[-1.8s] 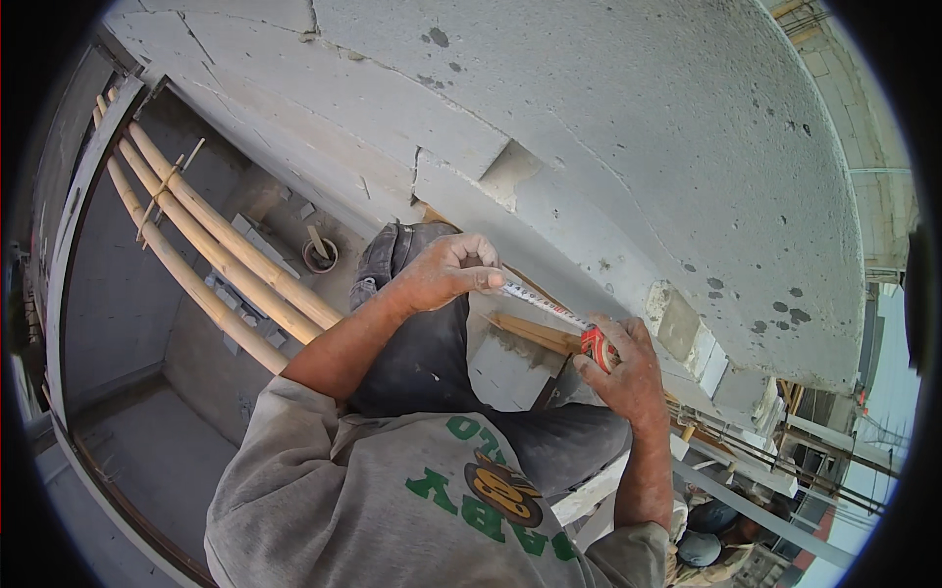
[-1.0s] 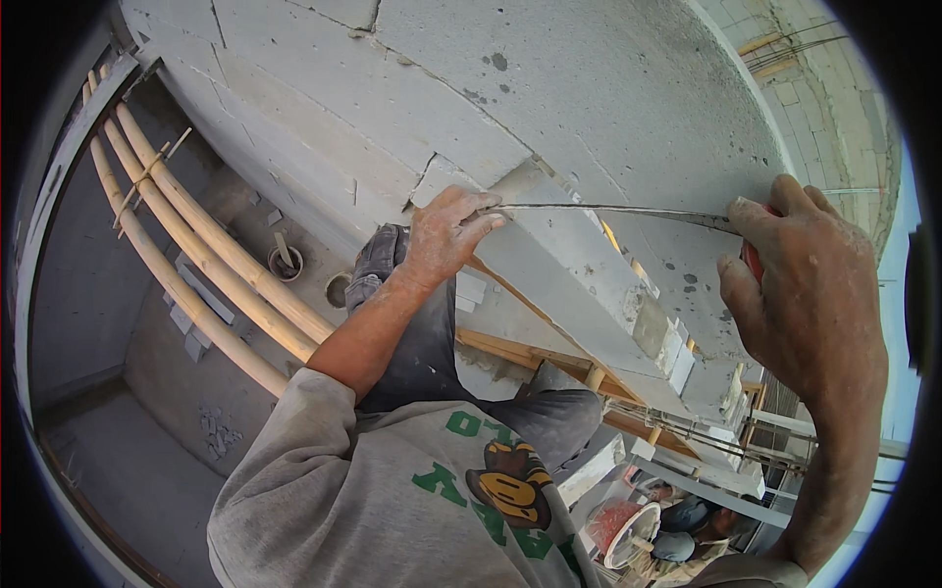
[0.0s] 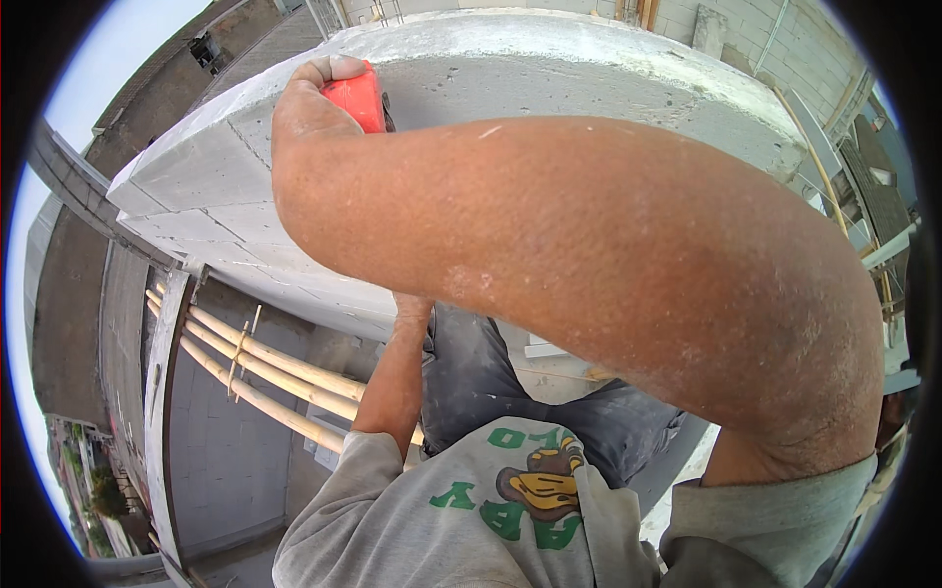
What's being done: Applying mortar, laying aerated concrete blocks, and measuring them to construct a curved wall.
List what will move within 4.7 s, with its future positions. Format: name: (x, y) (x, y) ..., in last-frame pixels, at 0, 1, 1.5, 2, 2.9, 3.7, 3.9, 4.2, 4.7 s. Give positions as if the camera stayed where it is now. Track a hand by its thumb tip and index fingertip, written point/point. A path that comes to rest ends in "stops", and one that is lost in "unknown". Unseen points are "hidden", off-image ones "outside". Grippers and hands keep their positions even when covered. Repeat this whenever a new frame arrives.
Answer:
red tape measure: (358, 100) (348, 92) (349, 91) (348, 91) (357, 93) (614, 403) (691, 438) (717, 512) (673, 515)
left hand: (416, 216)/(407, 204) (380, 89)/(363, 93) (389, 118)/(371, 120) (406, 171)/(392, 169) (424, 207)/(415, 206) (586, 375)/(590, 363) (588, 335)/(590, 322) (575, 297)/(572, 285) (582, 285)/(578, 271)
right hand: (341, 159)/(330, 143) (326, 166)/(314, 149) (324, 168)/(311, 151) (324, 174)/(310, 153) (356, 194)/(332, 165) (607, 416)/(622, 391) (683, 440)/(700, 430) (728, 493)/(736, 505) (676, 503)/(690, 500)

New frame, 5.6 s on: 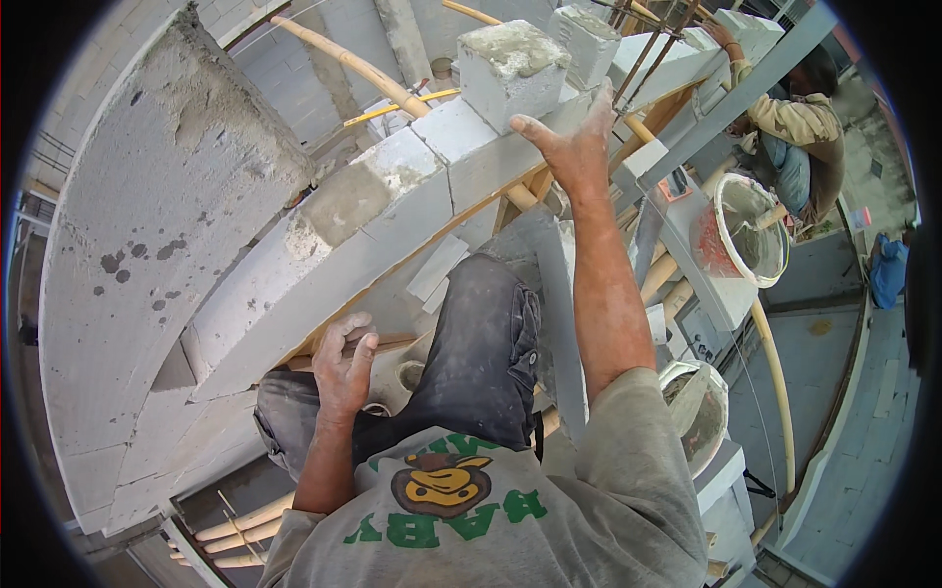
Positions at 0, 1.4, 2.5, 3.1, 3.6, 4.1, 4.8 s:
red tape measure: hidden hidden (643, 366) (483, 310) (472, 326) (462, 320) (552, 275)
small aerated concrete block: (512, 73) (425, 127) stops
left hand: (369, 338)/(361, 321) (406, 179)/(356, 107) (424, 354)/(411, 320) (480, 322)/(466, 269) (456, 326)/(449, 297) (442, 312)/(450, 291) (427, 273)/(419, 269)
right hand: (516, 129)/(606, 92) (616, 240)/(618, 239) (644, 384)/(645, 360) (493, 355)/(479, 262) (468, 373)/(462, 286) (444, 363)/(465, 279) (543, 302)/(535, 238)

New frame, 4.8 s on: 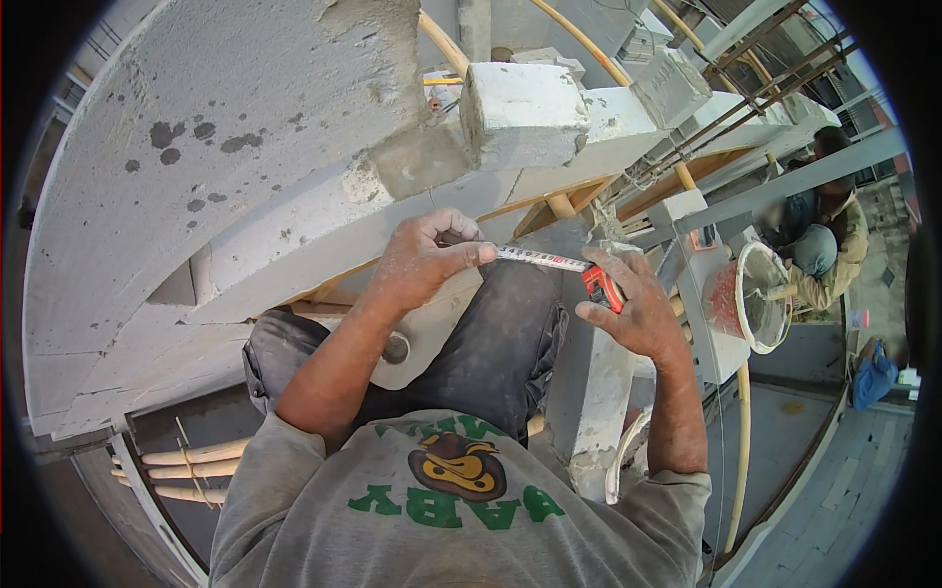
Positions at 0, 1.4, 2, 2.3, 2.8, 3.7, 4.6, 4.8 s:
red tape measure: (602, 288) (683, 151) (681, 150) (680, 153) (568, 319) hidden hidden hidden
small aerated concrete block: (524, 113) (524, 113) (524, 113) (524, 113) (524, 113) (524, 113) (501, 269) (477, 291)
left hand: (489, 253)/(477, 246) (478, 134)/(458, 133) (479, 134)/(461, 134) (476, 136)/(457, 133) (491, 281)/(486, 262) (491, 194)/(427, 122) (473, 339)/(447, 228) (444, 326)/(450, 271)
right hand: (584, 311)/(592, 250) (660, 165)/(649, 136) (659, 166)/(649, 136) (657, 169)/(647, 139) (538, 340)/(565, 285) (647, 309)/(666, 293) (506, 298)/(530, 221) (507, 316)/(547, 269)

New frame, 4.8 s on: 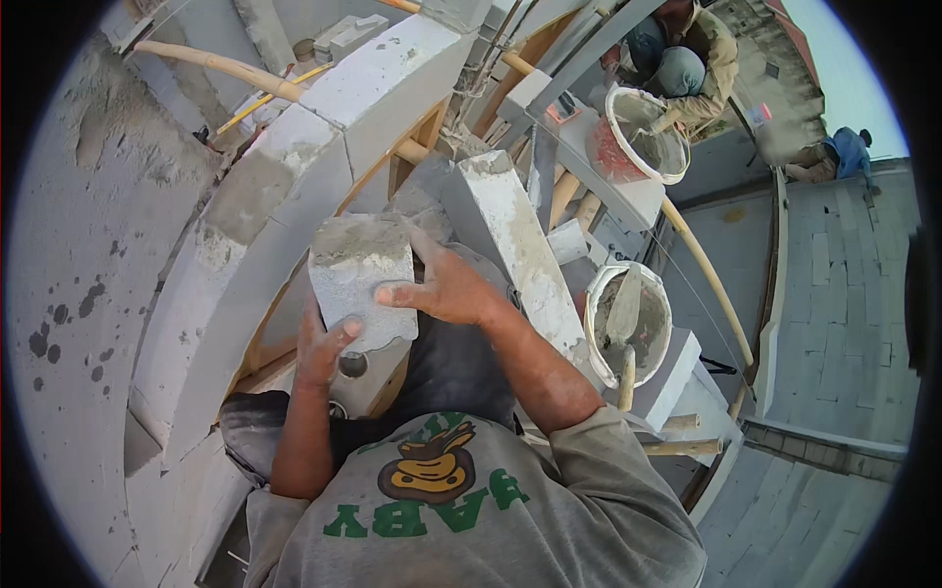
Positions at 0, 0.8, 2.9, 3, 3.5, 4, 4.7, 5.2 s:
small aerated concrete block: (362, 279) (396, 282) (465, 419) (565, 435) (613, 341) (536, 510) outside hidden
mortar trowel with wooden handle: (624, 319) (671, 286) (629, 357) (624, 352) (728, 243) hidden hidden hidden
left hand: (354, 328)/(336, 274) (377, 310)/(368, 256) (384, 516)/(321, 364) (503, 565)/(348, 372) (588, 562)/(308, 327) (211, 581)/(271, 449) unknown
right hand: (398, 287)/(416, 220) (652, 346)/(658, 340) (614, 422)/(619, 422) (619, 401)/(624, 396) (605, 242)/(549, 245) (596, 331)/(474, 299) outside/(279, 549) unknown

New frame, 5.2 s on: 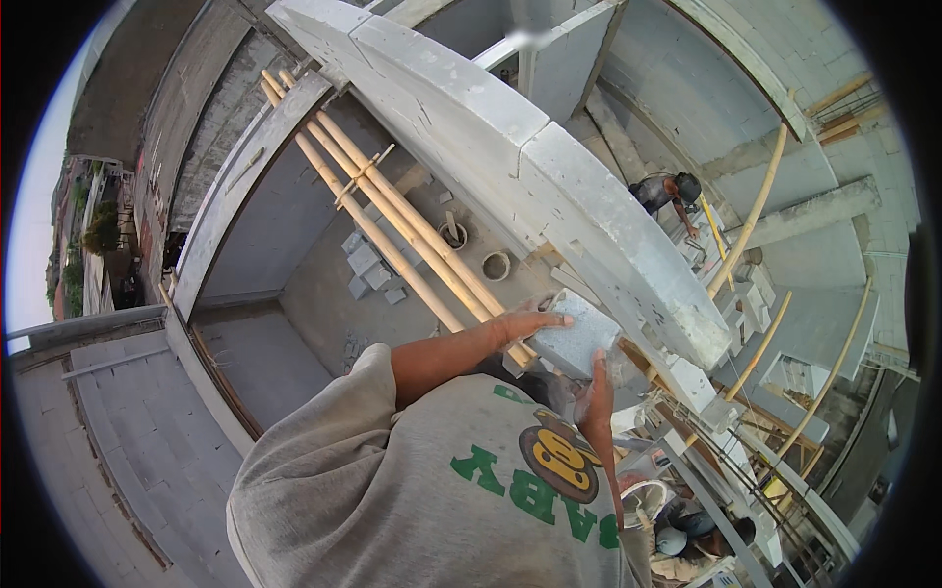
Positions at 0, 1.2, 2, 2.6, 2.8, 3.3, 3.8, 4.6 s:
small aerated concrete block: (574, 334) (466, 289) (286, 232) (250, 200) (245, 190) (218, 152) (244, 166) (254, 135)
machete: hidden (242, 171) (242, 171) (242, 171) (242, 171) (242, 171) (238, 174) (247, 121)
left hand: (571, 320)/(562, 299) (478, 332)/(438, 257) (271, 229)/(284, 248) (240, 192)/(247, 222) (234, 182)/(243, 210) (219, 144)/(212, 172) (251, 159)/(237, 182) (263, 135)/(246, 137)
right hand: (600, 353)/(589, 345) (469, 290)/(489, 282) (445, 157)/(460, 161) (305, 66)/(321, 66) (302, 65)/(313, 63) (278, 82)/(284, 78) (261, 163)/(260, 159) (269, 119)/(274, 117)

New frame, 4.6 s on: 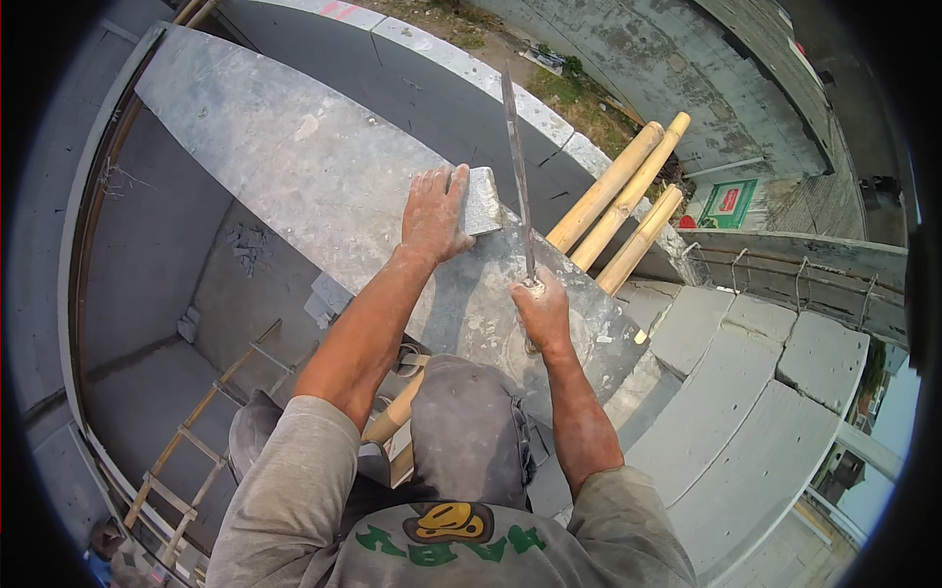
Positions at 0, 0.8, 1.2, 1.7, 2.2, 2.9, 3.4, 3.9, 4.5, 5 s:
machete: (521, 191) (496, 173) (499, 177) (496, 167) (501, 141) (496, 171) (500, 160) (527, 139) (501, 163) (493, 179)
right hand: (513, 281)/(523, 289) (514, 245)/(501, 270) (519, 245)/(503, 274) (513, 247)/(502, 272) (520, 253)/(503, 276) (512, 247)/(502, 274) (519, 243)/(504, 273) (548, 238)/(521, 264) (516, 239)/(503, 275) (511, 244)/(503, 284)

